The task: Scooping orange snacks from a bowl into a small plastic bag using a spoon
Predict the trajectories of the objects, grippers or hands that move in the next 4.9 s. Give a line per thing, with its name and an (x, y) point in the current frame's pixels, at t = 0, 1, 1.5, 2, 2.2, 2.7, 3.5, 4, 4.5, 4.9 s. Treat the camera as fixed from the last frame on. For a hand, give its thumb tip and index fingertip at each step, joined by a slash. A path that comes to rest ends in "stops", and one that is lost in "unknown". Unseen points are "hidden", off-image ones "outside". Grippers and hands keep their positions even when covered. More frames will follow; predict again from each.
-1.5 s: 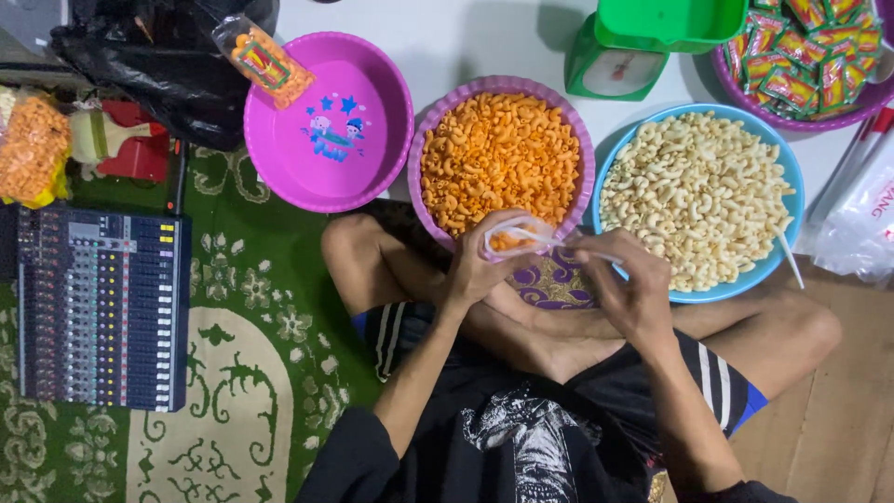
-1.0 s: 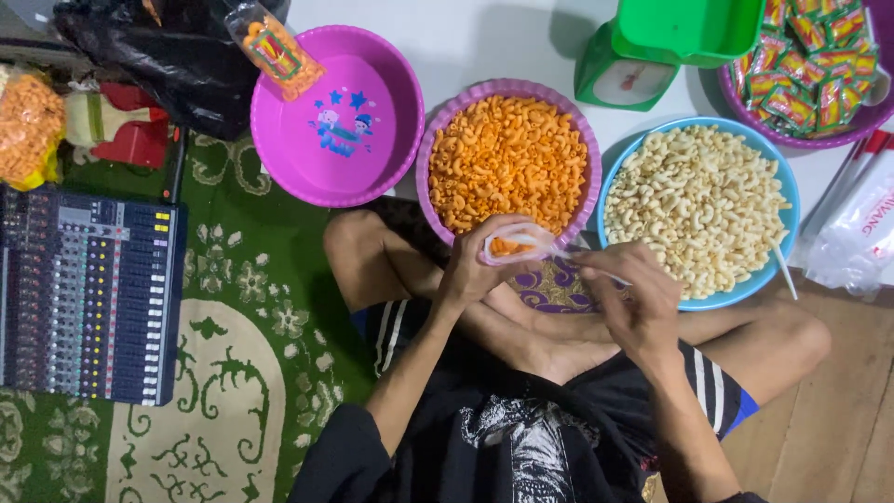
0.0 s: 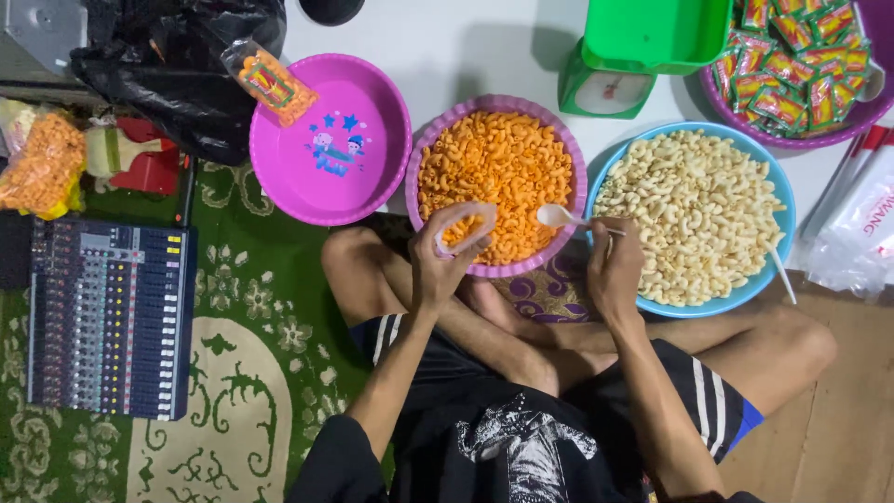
white plastic spoon: (576, 221) (569, 220) (565, 239) (555, 256) (565, 259) (559, 256) (612, 251) (559, 277) (584, 212) (558, 216)
small clear plastic bag: (465, 229) (475, 248) (513, 249) (512, 257) (508, 257) (506, 260) (507, 250) (500, 264) (450, 235) (422, 233)
left hand: (492, 237)/(469, 211) (501, 263)/(480, 227) (527, 276)/(512, 232) (535, 280)/(521, 235) (530, 279)/(517, 235) (527, 279)/(516, 238) (533, 273)/(519, 228) (523, 282)/(511, 238) (468, 257)/(453, 212) (440, 237)/(420, 209)
right hand: (600, 223)/(597, 221) (602, 219)/(589, 219) (602, 237)/(588, 237) (585, 270)/(576, 267) (597, 270)/(586, 266) (588, 262)/(577, 260) (661, 262)/(645, 257) (587, 291)/(577, 285) (619, 219)/(607, 215) (579, 215)/(575, 214)

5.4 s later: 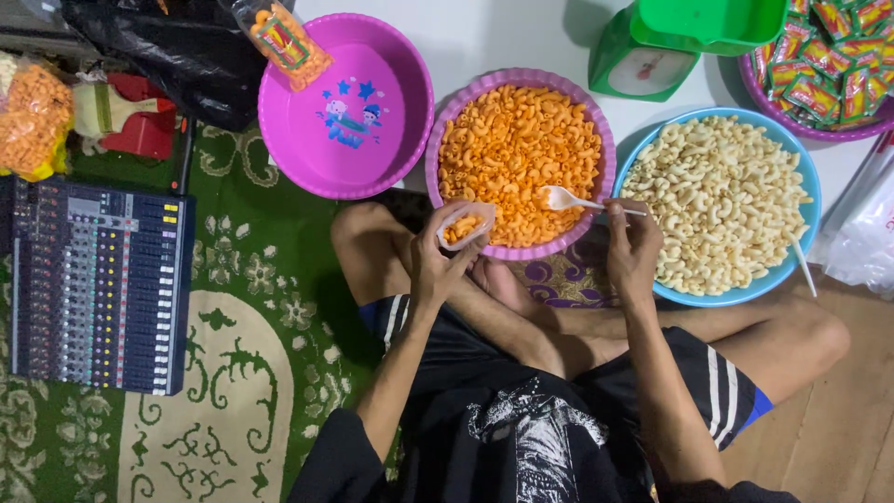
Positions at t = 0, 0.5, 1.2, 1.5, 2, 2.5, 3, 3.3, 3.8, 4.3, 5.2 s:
white plastic spoon: (587, 204) (616, 215) (563, 255) (563, 254) (556, 262) (636, 196) (603, 189) (614, 190) (616, 220) (605, 257) (589, 283)
small clear plastic bag: (465, 226) (504, 228) (514, 245) (512, 248) (520, 254) (491, 220) (488, 223) (487, 225) (514, 237) (535, 251) (527, 266)
left hand: (492, 237)/(468, 204) (531, 247)/(508, 202) (536, 270)/(529, 223) (533, 271)/(525, 223) (543, 271)/(538, 229) (519, 225)/(493, 190) (511, 227)/(492, 201) (510, 235)/(480, 201) (540, 257)/(521, 213) (558, 274)/(546, 229) (553, 289)/(542, 246)
right hand: (615, 203)/(605, 202) (654, 215)/(641, 214) (591, 272)/(578, 272) (594, 269)/(583, 269) (580, 275)/(574, 274) (655, 206)/(653, 202) (623, 192)/(617, 187) (643, 192)/(629, 190) (657, 220)/(644, 216) (639, 281)/(626, 276) (622, 301)/(611, 298)

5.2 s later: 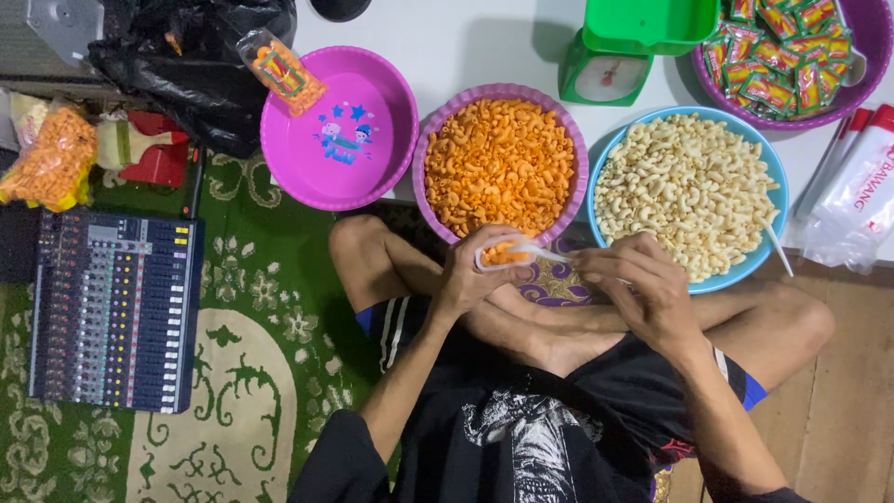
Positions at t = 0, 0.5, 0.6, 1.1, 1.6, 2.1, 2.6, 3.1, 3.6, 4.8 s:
white plastic spoon: (553, 257) (581, 229) (605, 206) (563, 194) (546, 195) (574, 206) (531, 247) (532, 248) (539, 248) (554, 216)
small clear plastic bag: (504, 254) (497, 243) (488, 238) (474, 221) (469, 232) (483, 237) (495, 248) (496, 251) (506, 252) (488, 240)
left hand: (530, 274)/(517, 235) (519, 260)/(507, 225) (504, 252)/(496, 218) (497, 236)/(478, 201) (488, 241)/(468, 208) (506, 253)/(491, 217) (515, 268)/(507, 230) (518, 273)/(506, 230) (529, 271)/(517, 230) (490, 237)/(492, 214)
right hand: (584, 271)/(575, 270) (616, 242)/(607, 241) (644, 211)/(633, 209) (587, 203)/(583, 199) (570, 193)/(561, 193) (609, 207)/(600, 200) (558, 267)/(542, 263) (567, 263)/(554, 263) (564, 261)/(556, 260) (564, 227)/(577, 220)

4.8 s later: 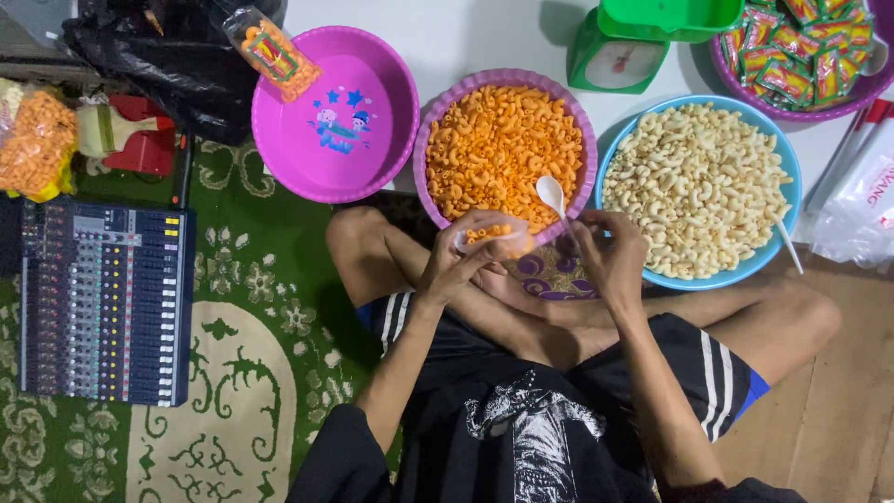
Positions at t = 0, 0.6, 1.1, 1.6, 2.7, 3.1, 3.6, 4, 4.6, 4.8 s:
small clear plastic bag: (494, 239) (542, 264) (560, 272) (559, 273) (576, 282) (571, 282) (577, 286) (562, 286) stops
left hand: (497, 237)/(498, 212) (554, 294)/(554, 238) (553, 284)/(559, 250) (550, 283)/(555, 252) (568, 290)/(565, 266) (546, 284)/(550, 272) (566, 303)/(561, 256) (533, 257)/(539, 257) (550, 279)/(559, 273) (486, 221)/(495, 221)
right hand: (572, 224)/(585, 216) (567, 275)/(565, 263) (589, 282)/(592, 265) (585, 270)/(594, 272) (582, 292)/(564, 262) (578, 293)/(567, 271) (575, 293)/(563, 272) (567, 296)/(562, 290) (559, 301)/(560, 293) (557, 300)/(557, 304)

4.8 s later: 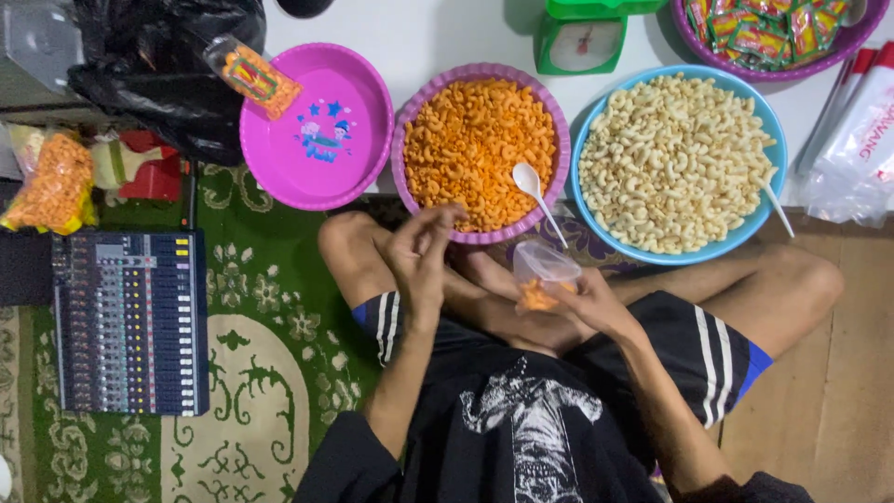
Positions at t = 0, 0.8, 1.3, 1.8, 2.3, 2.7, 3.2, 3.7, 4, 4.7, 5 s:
small clear plastic bag: (542, 277) (539, 271) (539, 264) (542, 266) (541, 268) (540, 265) (548, 256) (543, 267) (542, 287) (534, 284) (536, 282)
left hand: (452, 213)/(462, 212) (517, 259)/(495, 190) (526, 270)/(520, 261) (547, 301)/(530, 279) (535, 302)/(526, 288) (543, 295)/(537, 283) (520, 268)/(521, 256) (525, 268)/(522, 256) (529, 279)/(542, 272) (528, 289)/(527, 264) (532, 286)/(526, 275)
right hand: (540, 286)/(540, 290) (534, 272)/(533, 282) (552, 270)/(557, 264) (576, 249)/(577, 254) (603, 238)/(595, 218) (626, 218)/(594, 210) (563, 270)/(565, 280) (559, 269)/(558, 277) (558, 302)/(557, 264) (549, 284)/(555, 292) (548, 286)/(551, 289)

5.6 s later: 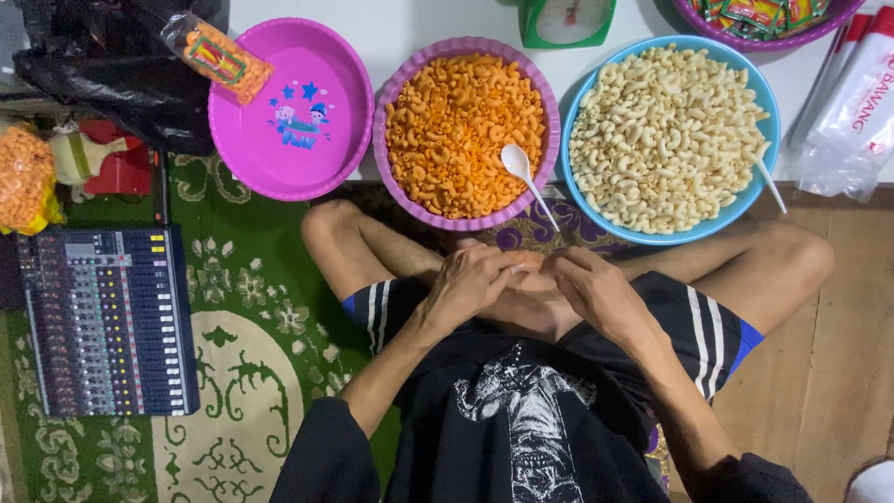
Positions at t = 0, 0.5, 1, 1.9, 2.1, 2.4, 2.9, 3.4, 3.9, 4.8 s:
left hand: (517, 268)/(517, 269) (511, 275)/(522, 262) (502, 262)/(498, 261) (494, 270)/(484, 276) (505, 268)/(492, 277) (497, 267)/(488, 274) (498, 271)/(487, 277) (502, 294)/(497, 247) (535, 317)/(532, 241) (524, 302)/(519, 257)
right hand: (555, 273)/(561, 284) (540, 287)/(546, 270) (532, 301)/(542, 297) (564, 287)/(559, 287) (549, 301)/(550, 290) (559, 295)/(559, 298) (563, 288)/(561, 294) (558, 283)/(561, 289) (562, 302)/(552, 300) (537, 303)/(540, 296)

